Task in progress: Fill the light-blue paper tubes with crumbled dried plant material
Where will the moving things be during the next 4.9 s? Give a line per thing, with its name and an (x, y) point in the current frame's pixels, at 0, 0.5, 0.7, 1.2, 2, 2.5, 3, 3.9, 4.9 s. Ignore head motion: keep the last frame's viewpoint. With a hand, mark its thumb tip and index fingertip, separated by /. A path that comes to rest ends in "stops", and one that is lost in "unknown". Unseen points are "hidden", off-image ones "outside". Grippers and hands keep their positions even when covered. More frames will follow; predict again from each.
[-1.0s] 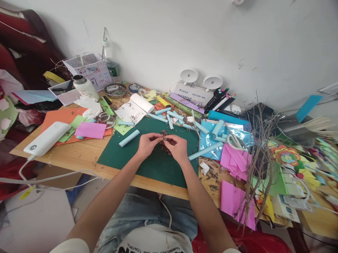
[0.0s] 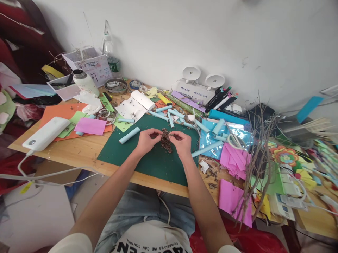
left hand: (162, 136)/(163, 134) (160, 139)/(164, 131) (156, 146)/(160, 135) (157, 138)/(161, 134) (159, 130)/(163, 128) (160, 131)/(161, 130) (166, 137)/(166, 135) (165, 133)/(165, 135) (166, 137)/(167, 134)
right hand: (170, 136)/(169, 134) (176, 137)/(172, 133) (173, 146)/(174, 146) (166, 145)/(167, 139) (167, 140)/(164, 140) (168, 139)/(165, 137) (168, 139)/(167, 136) (171, 134)/(170, 135) (170, 137)/(167, 135)

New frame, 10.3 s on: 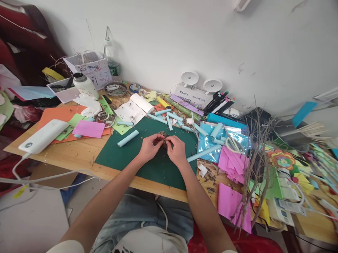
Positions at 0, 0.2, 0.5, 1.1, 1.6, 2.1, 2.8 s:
left hand: (164, 141)/(164, 139) (162, 139)/(163, 137) (164, 140)/(163, 137) (161, 138)/(166, 138) (163, 147)/(160, 130) (168, 151)/(164, 129) (155, 127)/(157, 123)
right hand: (169, 141)/(164, 141) (170, 140)/(166, 141) (167, 141)/(163, 138) (168, 141)/(165, 139) (177, 135)/(172, 132) (177, 128)/(175, 124) (176, 125)/(168, 125)

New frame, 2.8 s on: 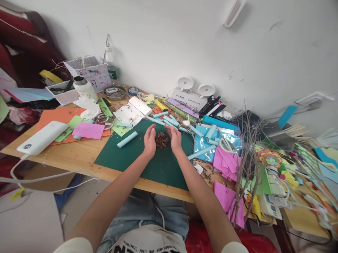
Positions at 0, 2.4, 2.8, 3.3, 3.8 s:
left hand: (154, 128)/(156, 125) (162, 128)/(171, 126) (162, 129)/(167, 124) (163, 131)/(166, 124) (161, 128)/(160, 117)
right hand: (174, 127)/(166, 127) (166, 129)/(168, 116) (164, 130)/(168, 118) unknown

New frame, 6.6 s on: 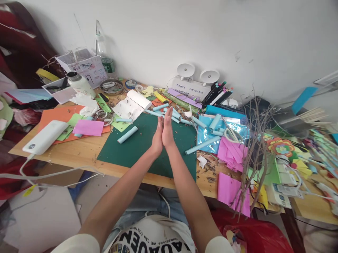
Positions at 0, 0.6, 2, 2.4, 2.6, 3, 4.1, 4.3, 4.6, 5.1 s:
pile of crumbled dried plant material: hidden hidden hidden hidden (165, 129) (161, 131) (161, 131) (161, 132) stops

